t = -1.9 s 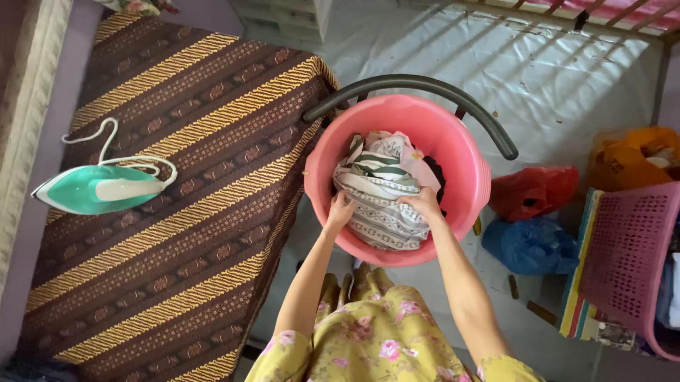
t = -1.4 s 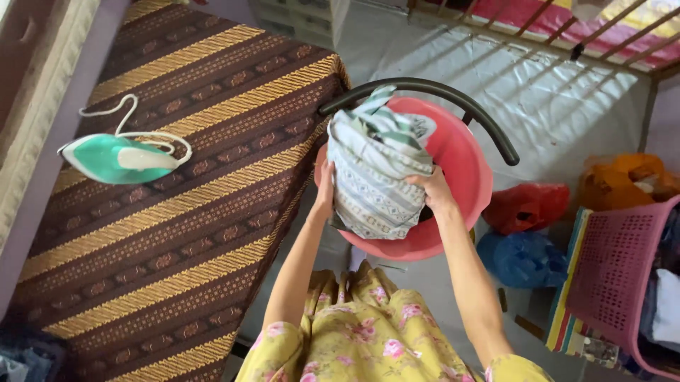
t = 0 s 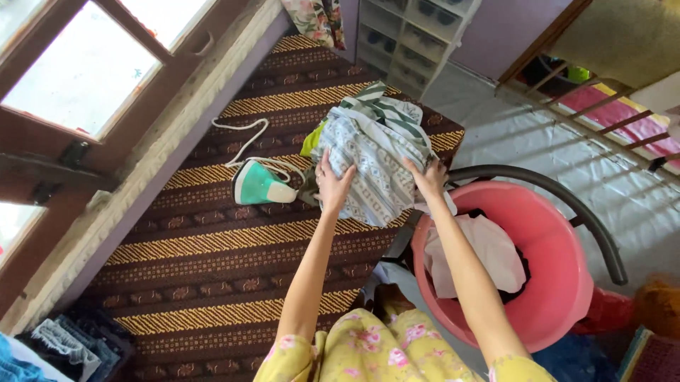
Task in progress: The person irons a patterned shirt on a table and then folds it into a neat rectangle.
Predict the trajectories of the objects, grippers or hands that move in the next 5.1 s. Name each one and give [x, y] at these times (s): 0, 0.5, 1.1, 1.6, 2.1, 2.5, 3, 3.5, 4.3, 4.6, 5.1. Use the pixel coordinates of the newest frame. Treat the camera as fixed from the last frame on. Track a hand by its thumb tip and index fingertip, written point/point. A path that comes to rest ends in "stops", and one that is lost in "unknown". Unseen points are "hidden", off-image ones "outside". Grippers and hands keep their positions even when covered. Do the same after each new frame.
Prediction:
patterned shirt with olive sleeves: [368, 170] [356, 165] [353, 167] [345, 193] [326, 250] [266, 274] [257, 280] [239, 300] [291, 280] [281, 277] [293, 247]
pale blue garment: hidden hidden hidden hidden [355, 206] [332, 215] [326, 212] [295, 238] [321, 224] [333, 197] [367, 131]
bundle of mixed clothes: [382, 117] [375, 122] [354, 94] stops
left hand: [356, 168]/[325, 150] [339, 171]/[317, 158] [342, 189]/[324, 185] [340, 209]/[307, 187] [314, 261]/[302, 238] [256, 287]/[249, 277] [222, 303]/[219, 308] [217, 331]/[232, 308] [270, 297]/[249, 295] [284, 256]/[274, 250] [359, 171]/[340, 150]
right hand: [407, 163]/[437, 153] [393, 156]/[392, 152] [379, 151]/[380, 146] [350, 179]/[337, 182] [306, 256]/[298, 250] [253, 294]/[249, 290] [284, 304]/[277, 291] [260, 300]/[242, 266] [310, 232]/[300, 233] [342, 185]/[324, 180] [383, 124]/[401, 103]

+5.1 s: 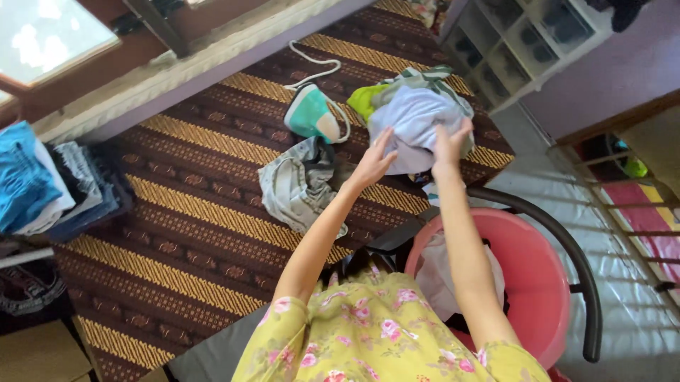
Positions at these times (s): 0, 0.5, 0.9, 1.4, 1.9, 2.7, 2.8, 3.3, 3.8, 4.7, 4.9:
patterned shirt with olive sleeves: [300, 189] [300, 190] [304, 195] [275, 205] [221, 192] [187, 152] [196, 154] [183, 162] [192, 174] [173, 133] [167, 122]
pale blue garment: [414, 125] [409, 122] [386, 128] stops
left hand: [395, 155]/[390, 126] [342, 163]/[344, 156] [294, 191]/[278, 175] [244, 192]/[249, 186] [204, 219]/[209, 219] [123, 197]/[148, 192] [160, 198]/[175, 198] [137, 212]/[151, 205] [189, 207]/[168, 198] [162, 154]/[154, 152] [140, 149]/[130, 149]
right hand: [439, 125]/[466, 114] [388, 153]/[417, 127] [325, 187]/[335, 167] [239, 189]/[233, 171] [237, 192]/[245, 163] [235, 161]/[246, 131] [244, 171]/[255, 145] [250, 155]/[248, 155] [238, 162]/[241, 142] [199, 111]/[204, 105] [205, 117]/[201, 108]

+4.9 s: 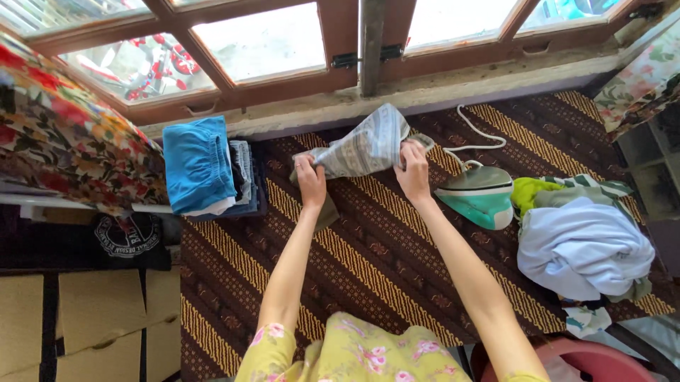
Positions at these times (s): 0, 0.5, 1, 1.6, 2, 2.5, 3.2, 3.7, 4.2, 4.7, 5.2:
patterned shirt with olive sleeves: [359, 152] [359, 182] [358, 197] [360, 226] [359, 229] [369, 233] [362, 218] [357, 206] [356, 202] [358, 192] [361, 189]
left hand: [319, 164]/[313, 162] [322, 202]/[325, 197] [305, 223]/[315, 215] [319, 265]/[331, 254] [330, 292]/[338, 259] [332, 210]/[324, 198] [291, 148]/[293, 149] [311, 180]/[303, 178] [303, 173]/[293, 162] [299, 159]/[287, 139] [339, 234]/[309, 223]
right hand: [396, 161]/[402, 154] [379, 202]/[395, 189] [414, 202]/[420, 193] [433, 247]/[437, 236] [421, 246]/[428, 236] [400, 207]/[409, 206] [423, 142]/[425, 145] [385, 175]/[393, 174] [389, 176]/[396, 171] [399, 151]/[407, 120] [413, 225]/[415, 207]

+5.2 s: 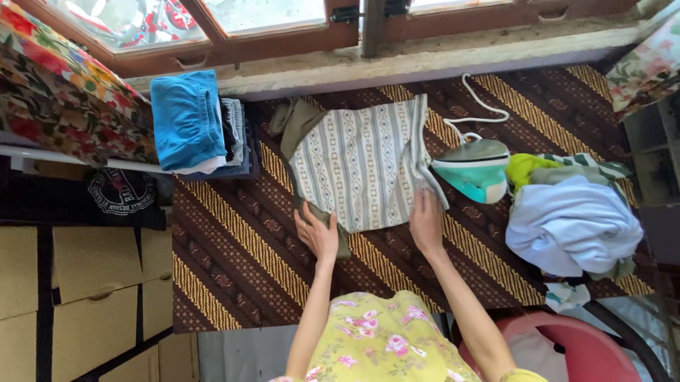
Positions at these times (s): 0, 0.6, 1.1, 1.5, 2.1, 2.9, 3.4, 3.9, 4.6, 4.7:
patterned shirt with olive sleeves: [359, 167] [368, 176] [367, 196] [372, 201] [366, 200] [364, 198] [368, 202] stops
left hand: [334, 213]/[303, 200] [318, 226]/[312, 229] [319, 255]/[294, 251] [329, 261]/[304, 261] [282, 238]/[281, 242] [354, 270]/[349, 244] [326, 281]/[347, 249] [347, 236]/[342, 219] [347, 173]/[340, 148] [358, 175]/[352, 149]
right hand: [413, 207]/[417, 187] [447, 214]/[450, 215] [457, 240]/[458, 242] [455, 249]/[464, 244] [378, 250]/[385, 226] [448, 255]/[458, 248] [457, 251]/[464, 249] [383, 232]/[383, 216] [371, 177]/[370, 154] [372, 169]/[371, 146]

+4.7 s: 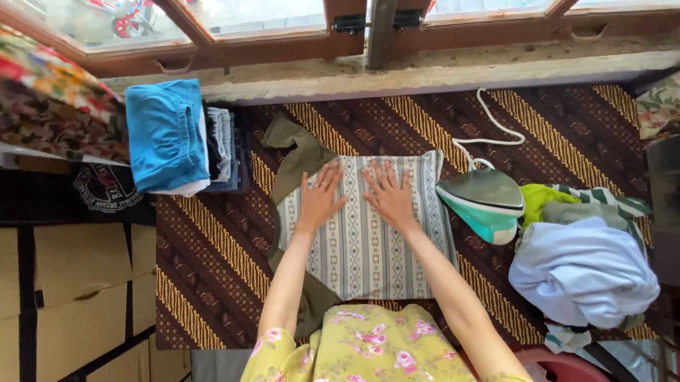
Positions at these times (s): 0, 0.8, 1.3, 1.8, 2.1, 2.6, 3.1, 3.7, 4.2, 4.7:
patterned shirt with olive sleeves: [356, 226] [356, 226] [356, 226] [356, 226] [356, 226] [365, 230] stops
teal and white iron: [483, 205] [483, 205] [483, 205] [495, 200] [510, 190] [516, 193] stops
left hand: [348, 196]/[344, 168] [361, 237]/[352, 215] [377, 244]/[365, 223] [386, 244]/[373, 223] [393, 235]/[380, 211] [401, 201]/[404, 180] [404, 177]/[401, 166] [429, 179]/[431, 172] [433, 172]/[435, 168] [423, 180]/[422, 165]
right hand: [362, 193]/[363, 168] [415, 246]/[427, 223] [470, 229]/[500, 243] [493, 211]/[503, 207] [502, 201]/[517, 198] [437, 186]/[445, 174] [437, 171]/[441, 156] [438, 174]/[438, 163] [454, 175]/[454, 166] [447, 174]/[447, 154]

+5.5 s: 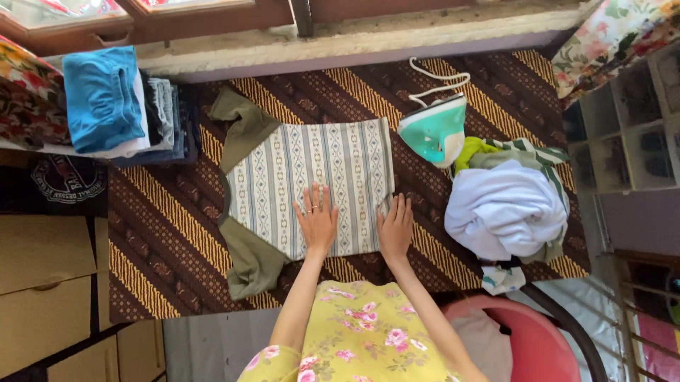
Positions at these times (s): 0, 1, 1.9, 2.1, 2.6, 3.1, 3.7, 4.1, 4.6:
teal and white iron: [435, 132] [435, 132] [435, 132] [435, 132] [435, 126] [384, 153] [315, 202] [302, 226] [286, 206]
left hand: [336, 206]/[326, 185] [330, 259]/[325, 231] [331, 233]/[324, 221] [348, 234]/[336, 212] [348, 231]/[337, 211] [324, 233]/[312, 215] [257, 245]/[228, 243] [240, 236]/[228, 240] [234, 238]/[236, 246]
right hand: [378, 211]/[396, 195] [399, 220]/[407, 218] [391, 221]/[389, 221] [356, 233]/[364, 204] [428, 157]/[451, 143] [394, 155]/[401, 146] [300, 206]/[306, 192] [292, 233]/[294, 215] [269, 210]/[276, 193]

